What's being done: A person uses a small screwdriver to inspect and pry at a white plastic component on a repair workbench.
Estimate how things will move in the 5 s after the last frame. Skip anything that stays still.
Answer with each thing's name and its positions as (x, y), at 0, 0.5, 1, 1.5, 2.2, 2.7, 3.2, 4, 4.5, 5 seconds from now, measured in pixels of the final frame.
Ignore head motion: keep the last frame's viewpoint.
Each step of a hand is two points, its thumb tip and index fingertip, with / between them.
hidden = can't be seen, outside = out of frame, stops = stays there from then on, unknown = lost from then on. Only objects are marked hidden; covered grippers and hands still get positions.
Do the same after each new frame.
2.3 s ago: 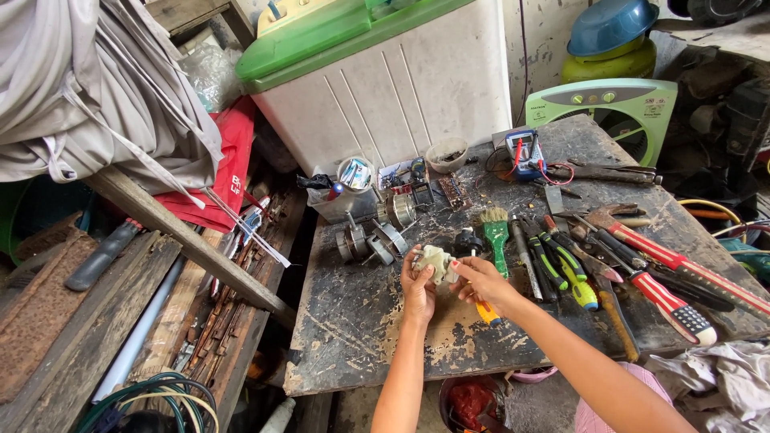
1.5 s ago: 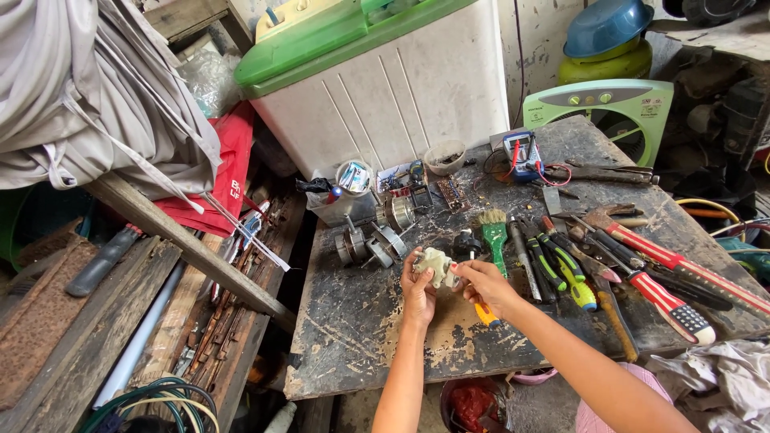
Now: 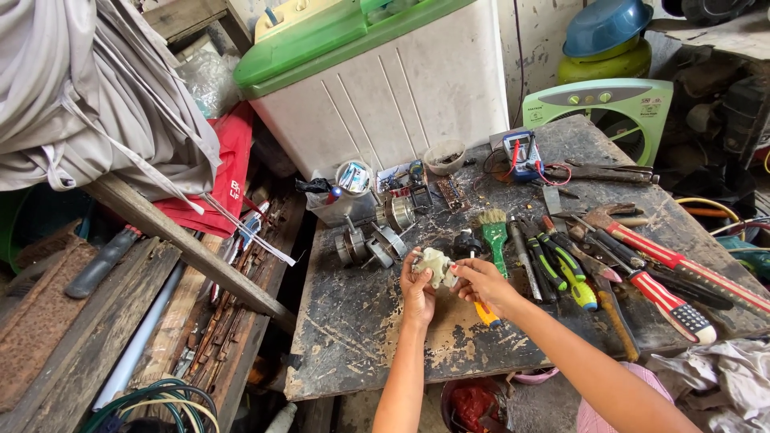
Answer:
right hand: (451, 267)/(453, 265) (450, 274)/(459, 257) (449, 280)/(456, 265) (453, 271)/(455, 270) (447, 288)/(453, 263) (447, 280)/(463, 254) (450, 273)/(460, 254) (450, 279)/(462, 249) (451, 289)/(455, 249) (451, 287)/(457, 250)

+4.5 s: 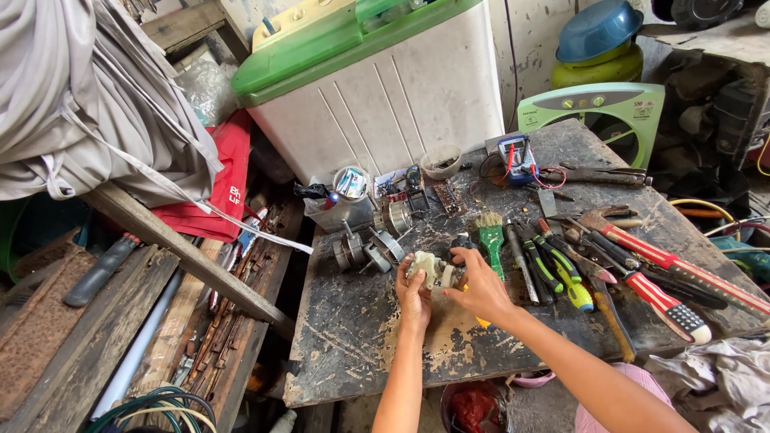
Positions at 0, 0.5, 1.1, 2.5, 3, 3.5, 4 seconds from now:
right hand: (449, 293)/(452, 252) (449, 291)/(455, 253) (449, 291)/(452, 262) (446, 282)/(447, 261) (444, 282)/(449, 266) (444, 277)/(449, 275) (452, 260)/(451, 288)

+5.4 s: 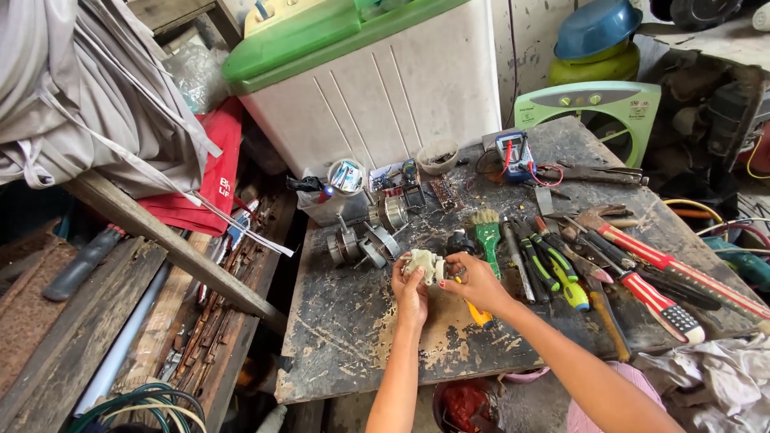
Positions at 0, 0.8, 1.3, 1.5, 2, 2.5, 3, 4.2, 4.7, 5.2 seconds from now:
right hand: (442, 286)/(446, 261) (442, 283)/(447, 262) (441, 287)/(446, 259) (443, 275)/(447, 279) (438, 277)/(446, 270) (442, 282)/(447, 261) stops

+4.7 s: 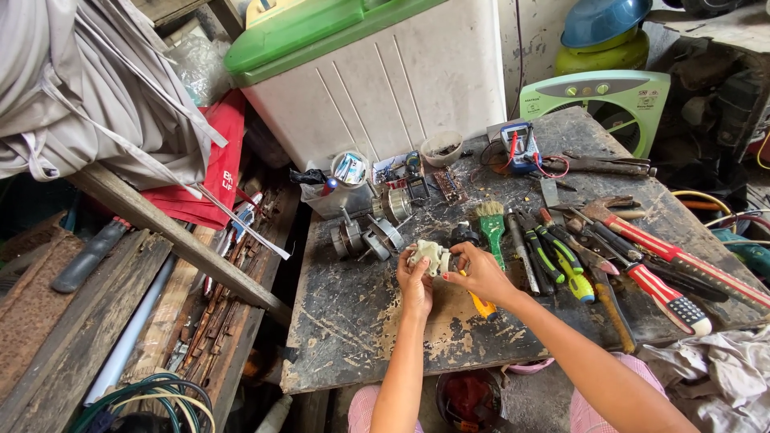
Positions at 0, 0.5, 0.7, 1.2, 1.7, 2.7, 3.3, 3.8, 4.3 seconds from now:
right hand: (446, 278)/(451, 253) (445, 276)/(451, 250) (444, 267)/(451, 263) (448, 263)/(454, 265) (446, 268)/(452, 271) (446, 262)/(451, 262) (445, 271)/(454, 251) (447, 264)/(455, 249) (449, 262)/(453, 261)

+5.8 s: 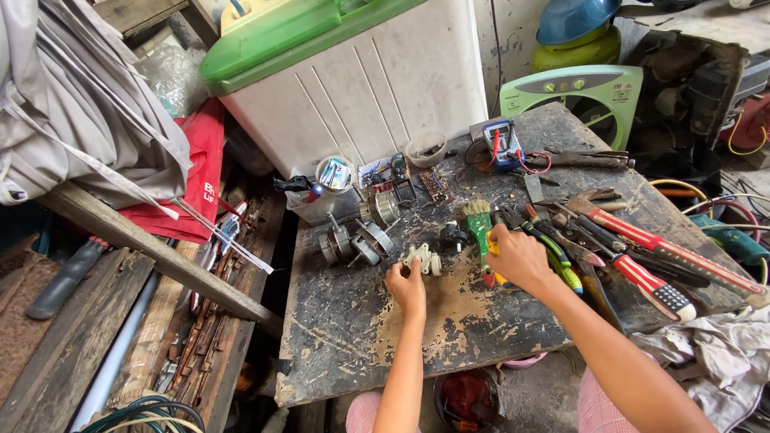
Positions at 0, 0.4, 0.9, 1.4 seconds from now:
yellow-handled screwdriver: (498, 267) (502, 273) (499, 259) (495, 247)
left hand: (420, 259)/(411, 267) (419, 259)/(416, 258) (411, 255)/(410, 249) (411, 252)/(411, 248)
right hand: (491, 258)/(493, 243) (493, 250)/(505, 241) (453, 254)/(448, 230) (458, 253)/(452, 232)

